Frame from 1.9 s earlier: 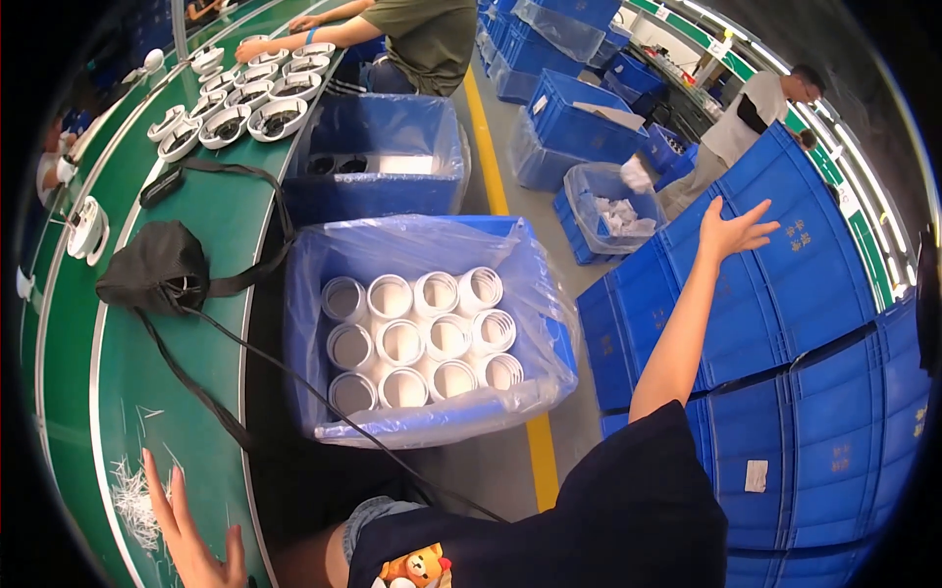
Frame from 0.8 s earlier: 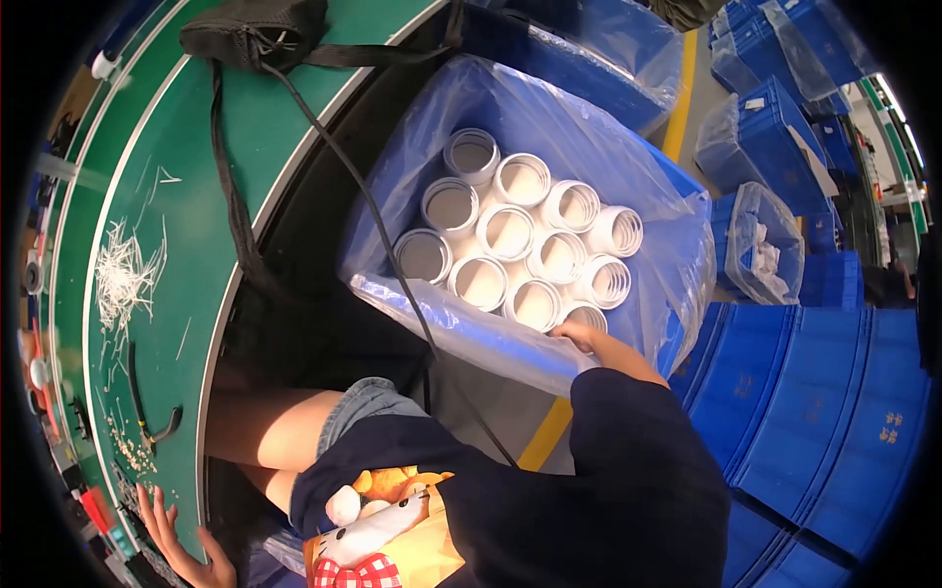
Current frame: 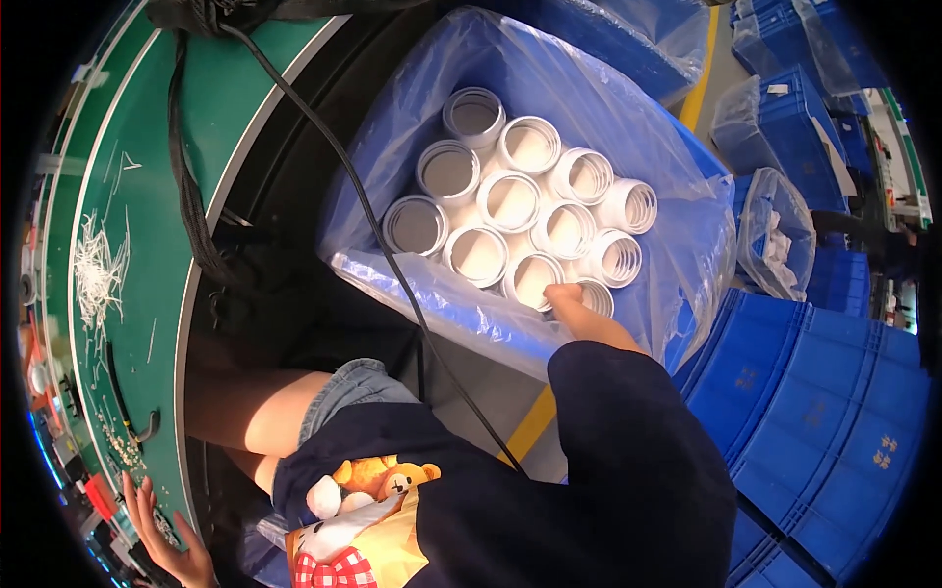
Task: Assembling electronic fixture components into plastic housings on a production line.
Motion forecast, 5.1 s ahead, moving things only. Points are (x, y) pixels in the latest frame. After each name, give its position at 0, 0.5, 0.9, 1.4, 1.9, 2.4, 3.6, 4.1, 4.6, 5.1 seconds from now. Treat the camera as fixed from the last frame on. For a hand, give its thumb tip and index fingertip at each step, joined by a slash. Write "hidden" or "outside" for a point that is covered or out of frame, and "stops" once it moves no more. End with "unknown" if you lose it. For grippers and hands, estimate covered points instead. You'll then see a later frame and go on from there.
stack of white plastic housing rings: (534, 281) (547, 281) (564, 287) (701, 234) hidden (115, 64) hidden hidden hidden hidden
stack of white plastic housing rings: (592, 300) (602, 299) (626, 305) (777, 265) outside (194, 42) (216, 13) (128, 100) stops
round black module with circuit board: hidden hidden hidden (45, 366) (45, 366) (45, 366) (45, 366) (45, 366) hidden (100, 476)
left hand: (163, 518)/(135, 486) (168, 543)/(143, 520) (156, 526)/(137, 503) (115, 488)/(96, 458) unknown
right hand: (552, 290)/(558, 292) (562, 291)/(568, 297) (579, 299)/(593, 301) (752, 250)/(734, 207) unknown

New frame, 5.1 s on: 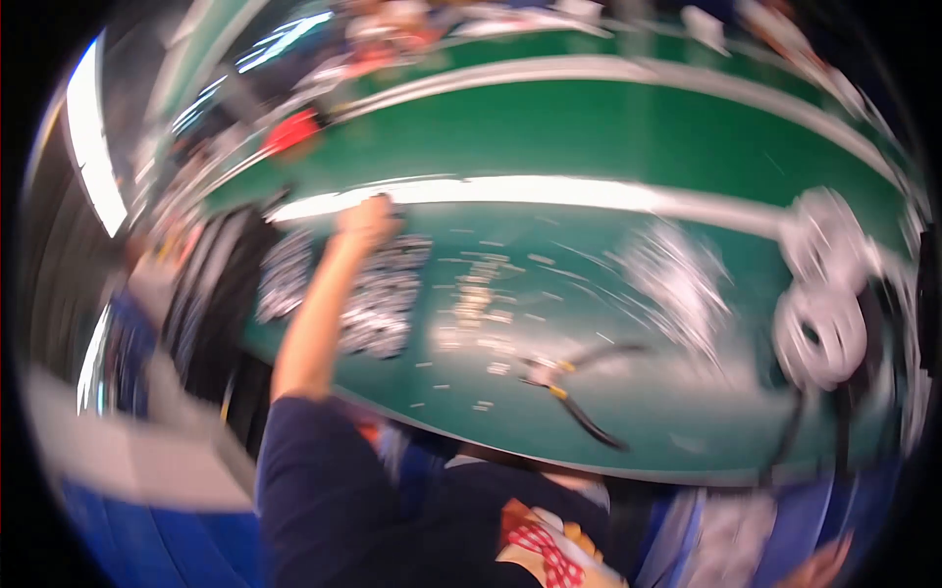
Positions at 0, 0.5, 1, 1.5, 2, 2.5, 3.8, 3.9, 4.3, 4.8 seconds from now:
single white plastic housing ring: (677, 575) (677, 575) (647, 559) (682, 564) (782, 561) (809, 506) (845, 327) (838, 326) hidden hidden
left hand: (402, 220)/(387, 207) (556, 474)/(609, 445) (549, 446)/(603, 425) (579, 472)/(622, 446) (778, 355)/(833, 331) (774, 366)/(821, 345) (835, 303)/(826, 258) (818, 296)/(821, 265) (824, 293)/(830, 246) (658, 454)/(719, 445)

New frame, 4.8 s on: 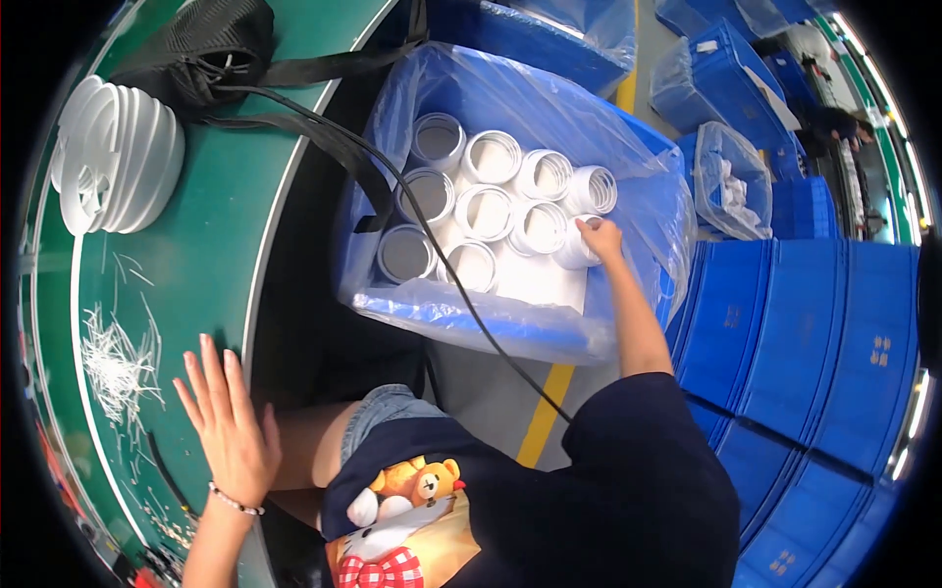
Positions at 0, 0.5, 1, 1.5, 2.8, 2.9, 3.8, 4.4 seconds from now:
stack of white plastic housing rings: (539, 228) (538, 229) (532, 256) (529, 260) (297, 69) (202, 139) (216, 124) (237, 117)
stack of white plastic housing rings: (586, 241) (588, 243) (585, 260) (582, 267) (630, 169) (408, 153) (367, 233) (437, 255)
left hand: (252, 413)/(223, 352) (244, 420)/(220, 357) (253, 425)/(227, 356) (248, 420)/(225, 351) (284, 414)/(188, 363) (251, 396)/(124, 371) (240, 236)/(215, 199) (243, 242)/(221, 185)
right hand: (575, 223)/(592, 225) (544, 236)/(561, 238) (547, 256)/(561, 256) (545, 261)/(560, 257) (488, 91)/(426, 56) (292, 124)/(264, 99) (299, 149)/(305, 112) (369, 153)/(366, 137)

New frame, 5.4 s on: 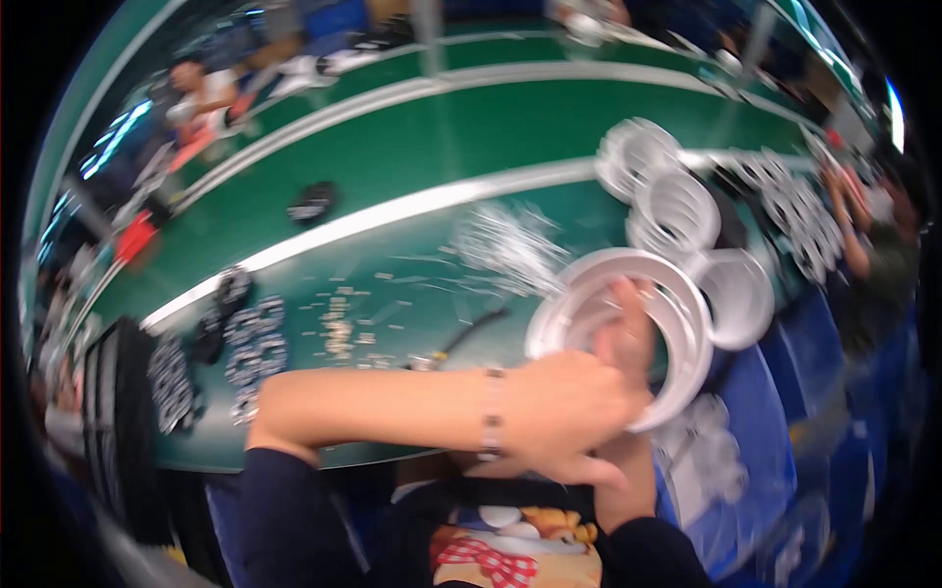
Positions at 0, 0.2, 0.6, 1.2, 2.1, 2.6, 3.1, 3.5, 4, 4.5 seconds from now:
stack of white plastic housing rings: (620, 338) (607, 310) (587, 241) (555, 221) (582, 181) stops
round black module with circuit board: (312, 203) (312, 203) (312, 203) (312, 203) (312, 203) (400, 163) (347, 212) (280, 263) hidden hidden
left hand: (606, 473)/(612, 413) (585, 435)/(574, 391) (606, 354)/(602, 329) (623, 289)/(623, 299) (579, 240)/(573, 213) (447, 146)/(422, 119) (359, 224)/(343, 215) (270, 264)/(252, 244) (491, 465)/(517, 413) (492, 419)/(518, 382)
right hand: (614, 284)/(622, 263) (594, 255)/(602, 243) (577, 210)/(568, 196) (583, 233)/(564, 215) (564, 309)/(565, 299) (575, 305)/(572, 296) (582, 307)/(579, 300) (748, 407)/(777, 395) (723, 473)/(726, 480) (713, 461)/(724, 478)

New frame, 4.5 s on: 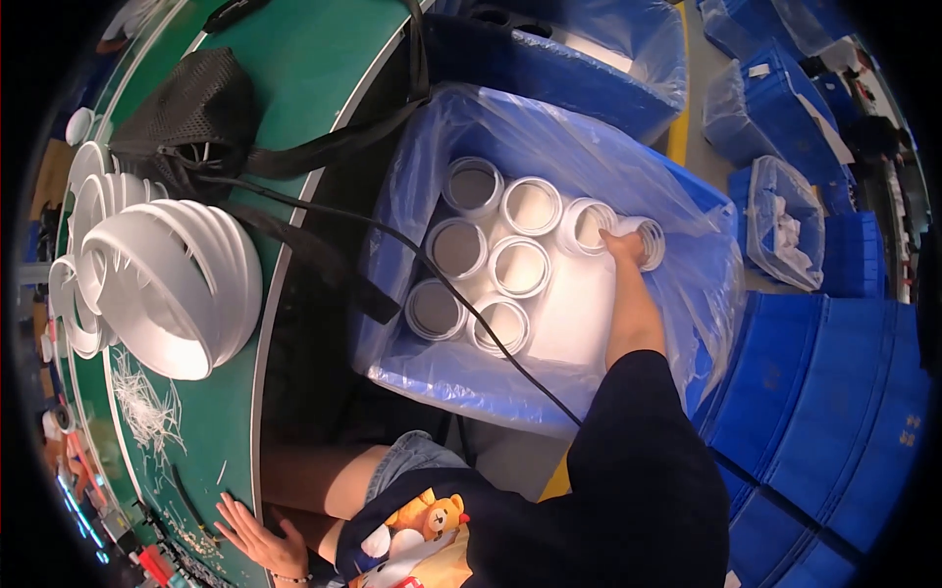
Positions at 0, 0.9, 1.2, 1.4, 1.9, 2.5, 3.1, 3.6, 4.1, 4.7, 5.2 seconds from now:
stack of white plastic housing rings: (587, 226) hidden hidden hidden (586, 278) (629, 278) (220, 555) (124, 415) (122, 360) stops
stack of white plastic housing rings: (640, 243) hidden hidden hidden (639, 297) (682, 309) outside (232, 377) (235, 374) (175, 433) (172, 385)
left hand: (269, 514)/(233, 497) (298, 500)/(262, 476) (289, 497)/(250, 473) (295, 490)/(254, 465) (270, 510)/(228, 488) (283, 502)/(237, 481) (312, 515)/(263, 494) (206, 470)/(116, 458) (166, 392)/(123, 366) (202, 486)/(131, 466) (212, 441)/(169, 417)
right hand: (604, 232)/(637, 238) (285, 248)/(296, 218) (285, 280)/(290, 252) (315, 282)/(317, 256) (600, 285)/(611, 289) (635, 289)/(660, 290) outside/(351, 541) (172, 387)/(150, 346) (162, 372)/(156, 335) (146, 401)/(134, 393) (219, 441)/(192, 436)

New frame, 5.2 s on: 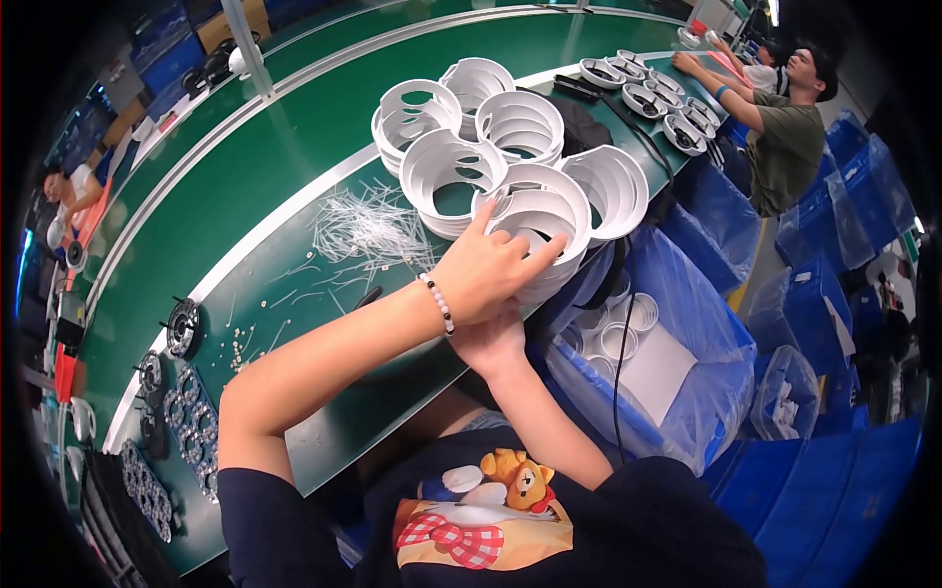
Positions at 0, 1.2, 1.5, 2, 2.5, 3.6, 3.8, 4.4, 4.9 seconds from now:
stack of white plastic housing rings: (534, 229) (516, 254) stops
single white plastic housing ring: hidden (528, 202) (536, 222) (512, 214) (269, 283) (250, 339) (251, 345) (254, 351) (261, 346)
round black module with circuit board: (183, 326) (183, 326) (183, 326) (183, 326) (200, 322) (258, 334) (252, 340) (258, 347) (267, 343)
left hand: (501, 282)/(561, 236) (513, 254)/(507, 251) (518, 275)/(513, 268) (452, 277)/(442, 232) (195, 308)/(177, 292) (215, 331)/(235, 299) (219, 333)/(236, 303) (201, 338)/(246, 303) (224, 333)/(249, 306)
right hand: (493, 288)/(468, 271) (539, 260)/(537, 153) (546, 285)/(540, 170) (526, 257)/(576, 119) (278, 346)/(288, 196) (267, 386)/(228, 274) (277, 390)/(221, 291) (294, 385)/(220, 300) (288, 392)/(247, 294)

